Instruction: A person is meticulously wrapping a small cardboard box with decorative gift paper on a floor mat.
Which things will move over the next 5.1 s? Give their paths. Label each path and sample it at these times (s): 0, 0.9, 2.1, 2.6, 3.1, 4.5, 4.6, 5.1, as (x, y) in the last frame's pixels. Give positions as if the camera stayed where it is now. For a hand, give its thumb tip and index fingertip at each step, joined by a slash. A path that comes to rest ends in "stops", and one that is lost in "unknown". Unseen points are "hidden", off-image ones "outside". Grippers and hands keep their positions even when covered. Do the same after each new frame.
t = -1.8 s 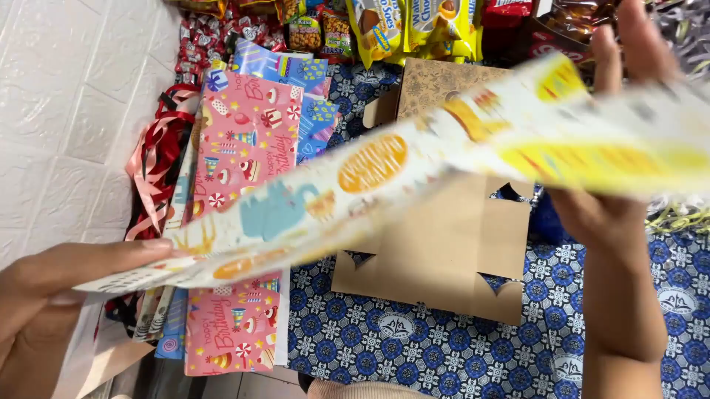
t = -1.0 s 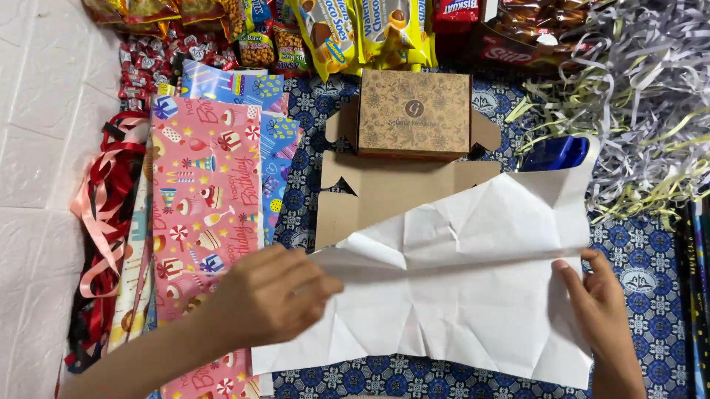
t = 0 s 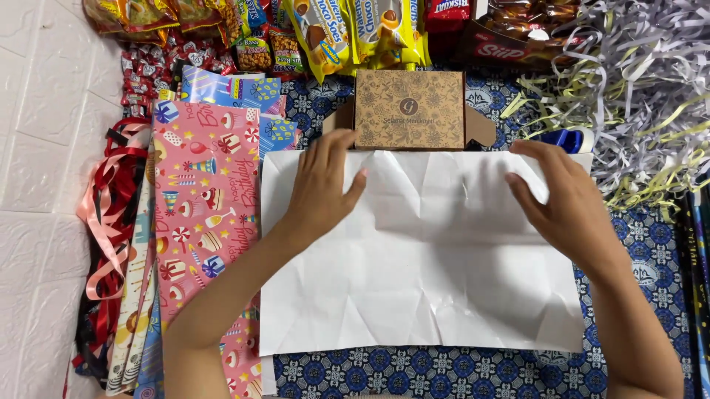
white animal-print wrapping paper: (424, 250) (424, 250) (424, 250) (424, 250) (429, 258) (440, 196) stops
small brown floral cardboard box: (409, 109) (399, 79) (387, 248) (380, 247) (388, 183) stops
left hand: (363, 170)/(355, 131) (344, 116)/(312, 55) (349, 215)/(347, 178) (341, 218)/(337, 182) (280, 247)/(257, 215) (296, 178)/(279, 154) (295, 178)/(281, 149) (296, 177)/(281, 142)
right hand: (506, 180)/(515, 145) (452, 185)/(453, 126) (421, 271)/(434, 227) (421, 265)/(428, 231) (565, 252)/(602, 232) (477, 227)/(486, 153) (455, 234)/(455, 162) (419, 242)/(387, 205)

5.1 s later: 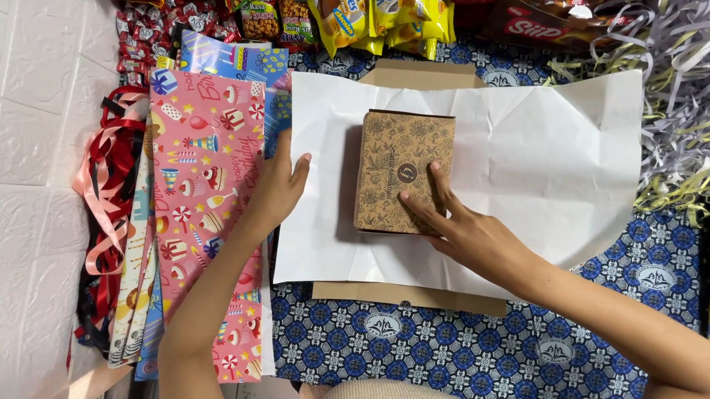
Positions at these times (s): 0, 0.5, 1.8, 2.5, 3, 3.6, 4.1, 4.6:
white animal-print wrapping paper: (460, 186) (461, 187) (465, 186) (466, 185) (466, 177) (470, 184) (475, 187) (479, 182)
small brown floral cardboard box: (406, 172) (405, 179) (408, 179) (414, 178) (407, 179) (416, 179) (424, 179) (440, 172)
left hand: (306, 160)/(292, 122) (305, 161)/(291, 126) (361, 161)/(347, 109) (330, 153)/(315, 105) (348, 157)/(339, 109) (333, 158)/(320, 108) (338, 155)/(329, 104) (414, 186)/(425, 151)
right hand: (432, 236)/(402, 197) (431, 243)/(402, 201) (433, 236)/(406, 197) (447, 236)/(418, 195) (414, 244)/(397, 197) (420, 239)/(387, 200) (428, 239)/(396, 200) (424, 237)/(415, 195)

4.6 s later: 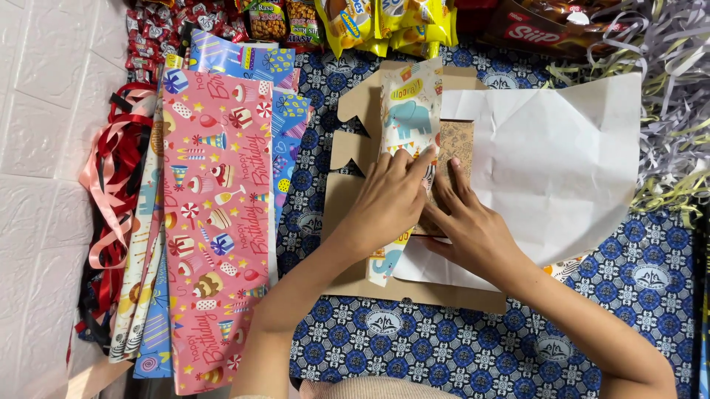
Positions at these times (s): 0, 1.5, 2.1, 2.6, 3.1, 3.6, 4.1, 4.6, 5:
pink birthday wrapping paper: (219, 228) (219, 228) (219, 228) (223, 181) (227, 175) (189, 214) (197, 212) (192, 208) (208, 202)
left hand: (419, 185)/(431, 151) (384, 170)/(414, 164) (411, 170)/(421, 150) (404, 67)/(405, 69) (368, 42)/(381, 40) (291, 151)/(274, 131) (288, 162)/(278, 125) (282, 171)/(274, 126) (395, 172)/(404, 125)
right hand: (426, 236)/(419, 195) (420, 274)/(408, 270) (408, 247)/(395, 214) stops

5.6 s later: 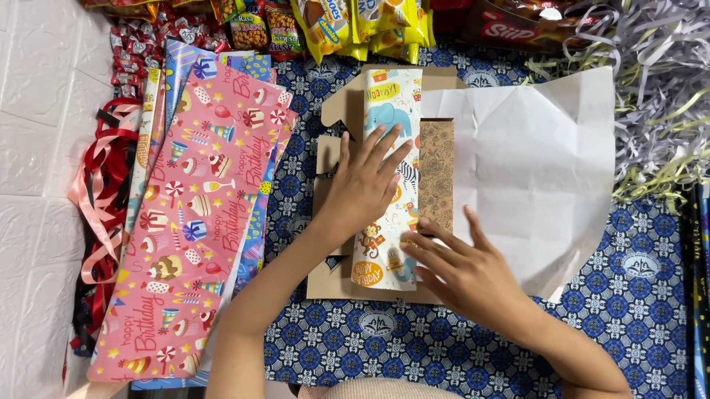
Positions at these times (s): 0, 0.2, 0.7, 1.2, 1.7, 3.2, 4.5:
white animal-print wrapping paper: (464, 184) (464, 187) (465, 187) (452, 188) (457, 188) (408, 184) (402, 182)
left hand: (394, 176)/(411, 143) (397, 181)/(405, 144) (392, 187)/(409, 149) (394, 188)/(409, 149) (396, 183)/(409, 147) (387, 182)/(400, 146) (358, 175)/(385, 164)
right hand: (416, 270)/(400, 245) (571, 209)/(612, 191) (598, 222)/(611, 176) (474, 205)/(474, 145) (495, 176)/(530, 147) (417, 185)/(430, 138) (384, 185)/(411, 138)

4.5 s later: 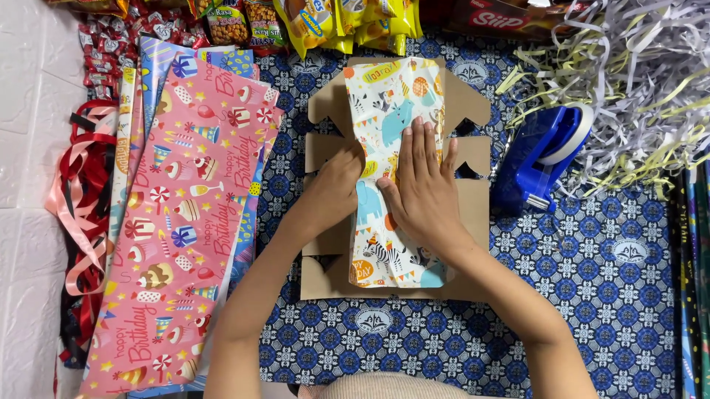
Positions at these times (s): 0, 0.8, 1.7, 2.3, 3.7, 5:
left hand: (351, 169)/(379, 156) (337, 159)/(352, 151) (340, 193)/(353, 186) (332, 159)/(348, 145) (347, 151)/(368, 120) (348, 80)/(350, 67)
right hand: (379, 179)/(405, 129) (383, 177)/(394, 133) (383, 174)/(401, 128) (373, 174)/(393, 129) (414, 152)/(434, 114) (412, 155)/(427, 113)

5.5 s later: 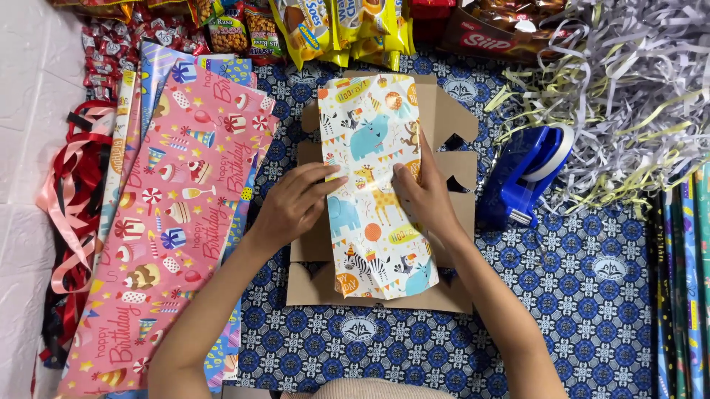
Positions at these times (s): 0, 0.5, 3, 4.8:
left hand: (321, 187)/(345, 180) (325, 188)/(322, 191) unknown

